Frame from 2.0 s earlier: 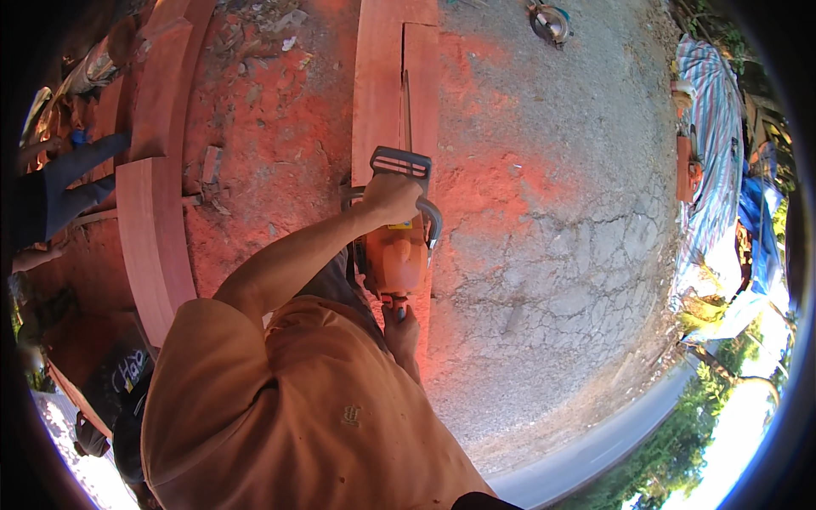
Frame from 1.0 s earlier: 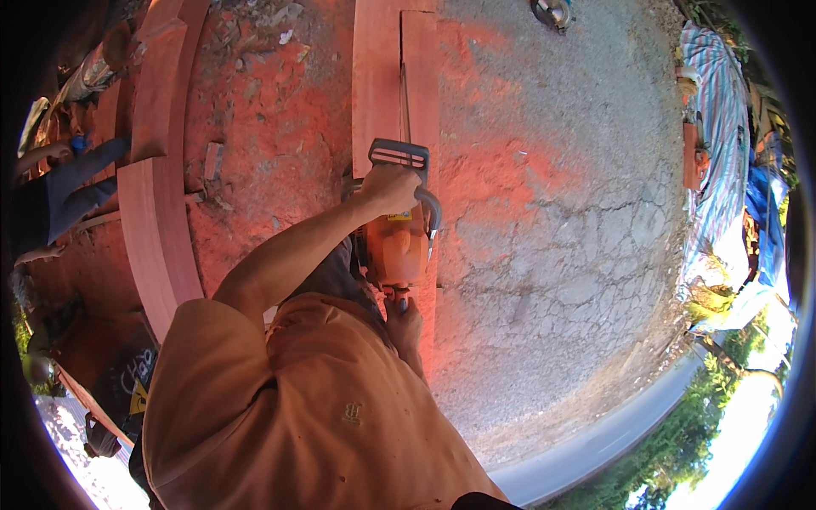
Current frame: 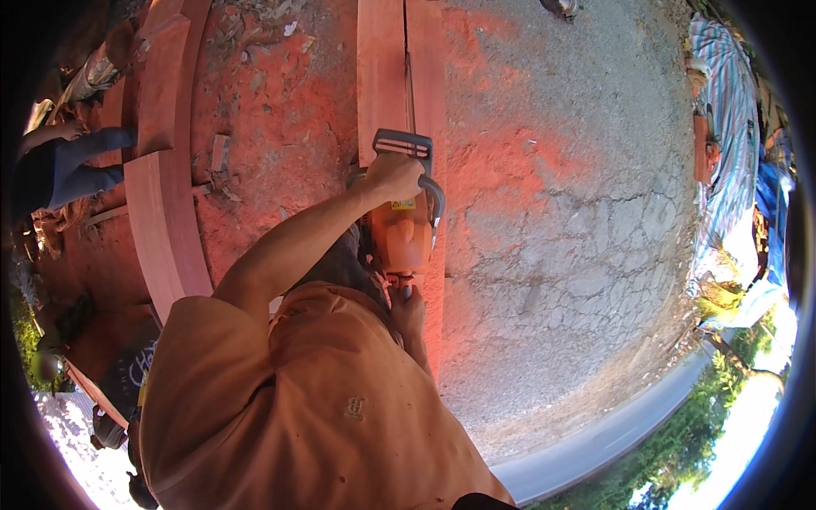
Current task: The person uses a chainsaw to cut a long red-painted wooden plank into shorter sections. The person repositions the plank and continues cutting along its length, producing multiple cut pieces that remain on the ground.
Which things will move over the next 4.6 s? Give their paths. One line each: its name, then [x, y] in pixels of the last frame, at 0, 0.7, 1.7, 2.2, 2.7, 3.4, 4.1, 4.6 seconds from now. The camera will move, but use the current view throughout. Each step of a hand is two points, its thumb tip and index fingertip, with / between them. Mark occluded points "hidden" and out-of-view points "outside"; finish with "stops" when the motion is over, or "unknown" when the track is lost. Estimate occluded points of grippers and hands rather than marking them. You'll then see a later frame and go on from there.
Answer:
orange chainsaw: [403, 210] [402, 204] [398, 177] [398, 187] [399, 191] [396, 162] [400, 193] [400, 189]
left hand: [412, 186]/[411, 182] [408, 178]/[408, 175] [408, 152]/[407, 149] [408, 162]/[406, 159] [410, 165]/[407, 162] [408, 136]/[406, 132] [411, 170]/[409, 165] [411, 166]/[408, 161]
right hand: [391, 287]/[402, 295] [389, 281]/[401, 288] [387, 255]/[399, 260] [385, 264]/[397, 271] [387, 268]/[399, 273] [383, 239]/[395, 246] [389, 270]/[401, 277] [390, 265]/[403, 272]

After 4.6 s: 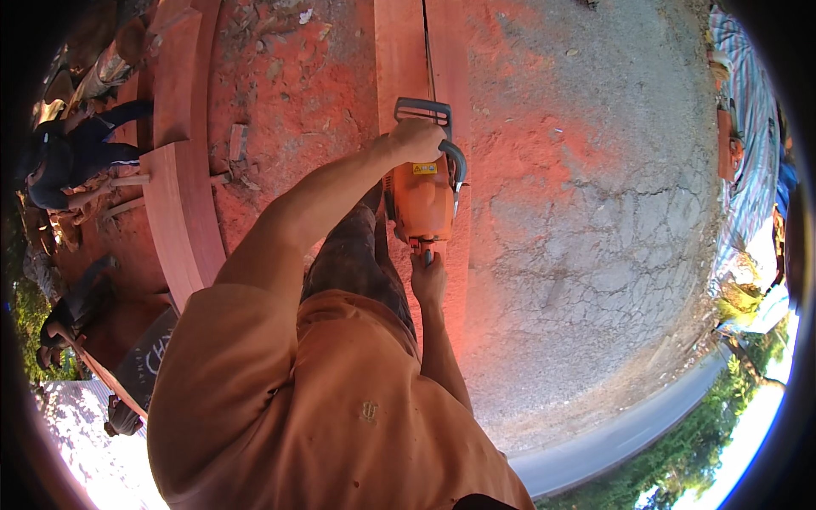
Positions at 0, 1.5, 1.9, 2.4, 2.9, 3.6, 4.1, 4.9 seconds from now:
orange chainsaw: [423, 177] [423, 244] [424, 253] [420, 242] [422, 214] [424, 224] [423, 194] [424, 204]
left hand: [435, 153]/[432, 149] [436, 227]/[432, 218] [436, 236]/[433, 228] [434, 222]/[430, 215] [434, 192]/[431, 186] [433, 200]/[431, 194] [431, 168]/[430, 164] [433, 178]/[431, 173]
right hand: [413, 255]/[426, 263] [415, 307]/[423, 310] [412, 314]/[423, 318] [413, 304]/[420, 308] [411, 284]/[422, 288] [412, 294]/[423, 300] [410, 271]/[422, 276] [412, 281]/[423, 286]

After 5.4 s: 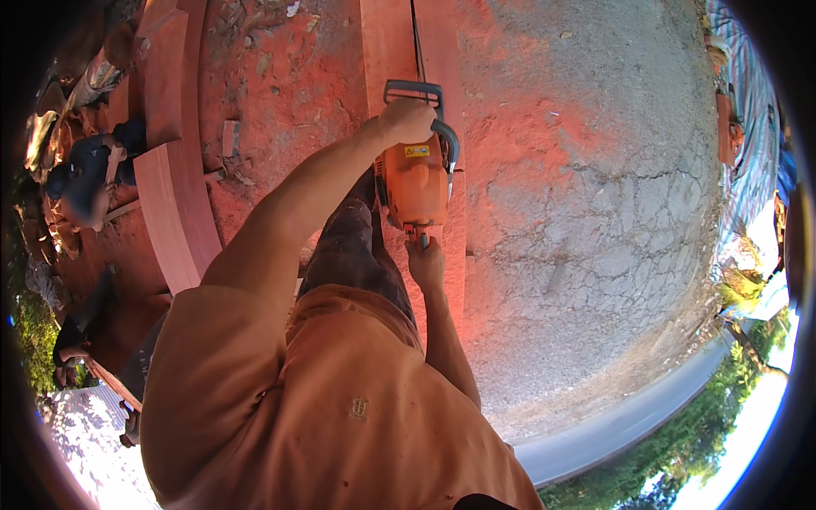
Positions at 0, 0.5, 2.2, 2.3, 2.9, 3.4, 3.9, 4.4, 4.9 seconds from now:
orange chainsaw: [416, 159] [412, 135] [405, 103] [405, 103] [410, 130] [416, 134] [408, 104] [410, 115] [415, 131]
left hand: [426, 131]/[422, 128] [422, 106]/[422, 101] [419, 79]/[414, 77] [420, 79]/[414, 76] [424, 102]/[420, 97] [431, 106]/[422, 100] [422, 75]/[419, 75] [426, 89]/[414, 85] [429, 102]/[417, 96]
right hand: [407, 242]/[420, 246] [403, 219]/[418, 222] [398, 191]/[412, 197] [398, 190]/[412, 195] [403, 221]/[418, 226] [408, 226]/[422, 231] [399, 193]/[414, 198] [403, 205]/[416, 211] [410, 229]/[423, 233]

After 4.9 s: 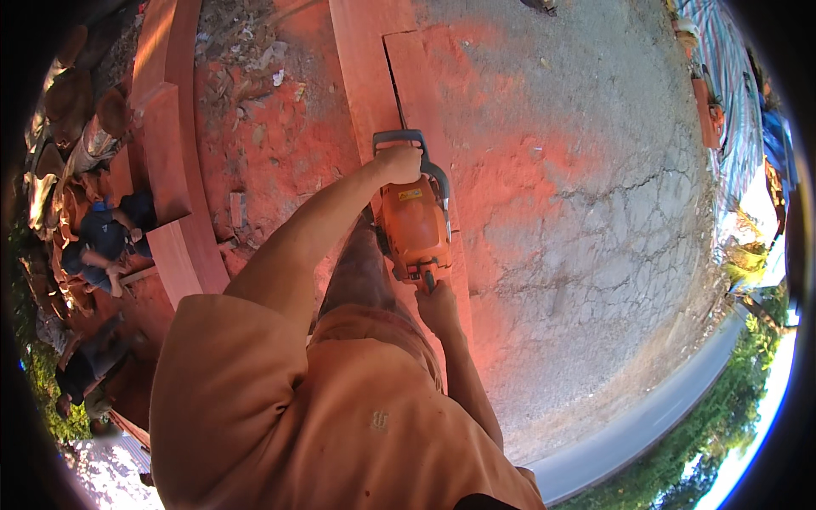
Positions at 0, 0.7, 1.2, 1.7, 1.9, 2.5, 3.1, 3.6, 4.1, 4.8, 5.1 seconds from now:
orange chainsaw: [411, 203] [402, 174] [408, 182] [417, 215] [423, 240] [428, 260] [434, 279] [436, 284] [426, 249] [426, 247] [433, 274]
left hand: [420, 173]/[408, 167] [415, 150]/[402, 144] [418, 157]/[406, 149] [424, 188]/[420, 181] [429, 216]/[426, 210] [430, 238]/[430, 233] [435, 260]/[435, 254] [438, 265]/[436, 259] [429, 225]/[426, 221] [430, 222]/[425, 217] [435, 249]/[432, 245]
right hand: [418, 291]/[430, 292] [409, 259]/[417, 263] [414, 263]/[424, 268] [424, 299]/[434, 303] [426, 321]/[438, 325] [430, 334]/[441, 335] [439, 344]/[445, 346] [435, 346]/[445, 347] [426, 322]/[437, 324] [429, 324]/[440, 324] [435, 346]/[445, 346]

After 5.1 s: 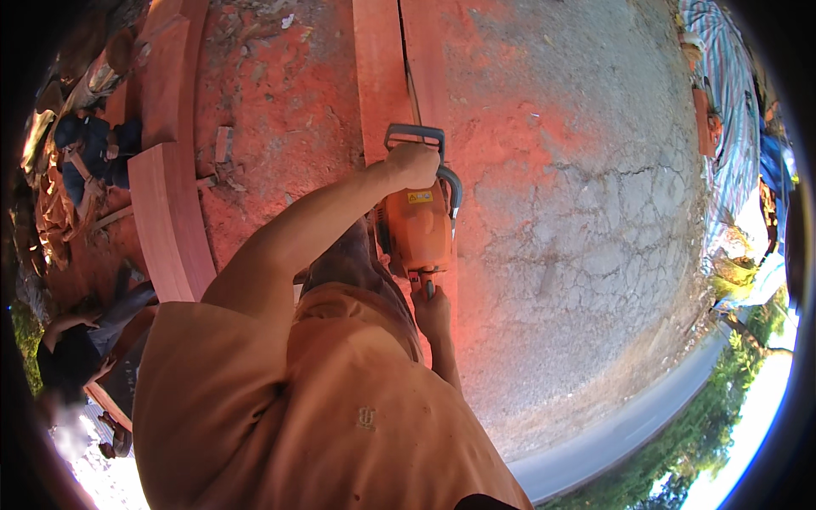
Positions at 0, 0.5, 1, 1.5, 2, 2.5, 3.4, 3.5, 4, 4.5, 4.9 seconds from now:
orange chainsaw: [420, 205] [414, 173] [405, 133] [410, 155] [416, 168] [407, 136] [407, 139] [409, 142] [412, 140] [408, 119] [403, 113]
left hand: [425, 176]/[421, 174] [420, 145]/[417, 142] [415, 110]/[410, 102] [419, 131]/[408, 122] [428, 138]/[419, 133] [422, 112]/[409, 106] [419, 121]/[409, 110] [424, 119]/[411, 110] [424, 124]/[417, 112] [421, 96]/[415, 89] [414, 94]/[409, 88]
right hand: [414, 292]/[425, 296] [406, 263]/[419, 269] [401, 218]/[414, 223] [406, 246]/[420, 250] [411, 264]/[427, 272] [405, 228]/[417, 235] [410, 231]/[417, 237] [411, 232]/[419, 238] [413, 236]/[424, 244] [407, 206]/[418, 214] [404, 196]/[414, 203]

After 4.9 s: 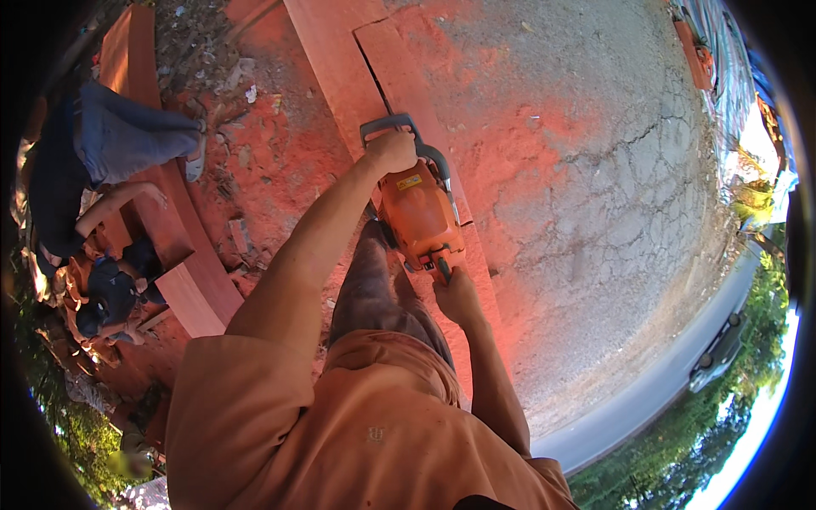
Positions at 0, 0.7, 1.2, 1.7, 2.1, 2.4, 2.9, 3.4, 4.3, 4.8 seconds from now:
orange chainsaw: [412, 191] [424, 214] [420, 192] [416, 180] [426, 197] [421, 201] [399, 168] [429, 214] [453, 271] [460, 290]
left hand: [414, 161]/[405, 151] [428, 180]/[418, 173] [424, 159]/[416, 149] [421, 154]/[409, 144] [429, 168]/[417, 162] [426, 169]/[418, 158] [405, 132]/[397, 121] [431, 181]/[423, 170] [451, 245]/[446, 241] [458, 267]/[454, 264]
right hand: [438, 283]/[447, 281] [454, 309]/[462, 307] [446, 287]/[456, 286] [442, 273]/[451, 274] [451, 291]/[461, 293] [449, 295]/[459, 294] [429, 262]/[439, 261] [455, 303]/[465, 303] [474, 357]/[481, 354] [480, 371]/[487, 365]

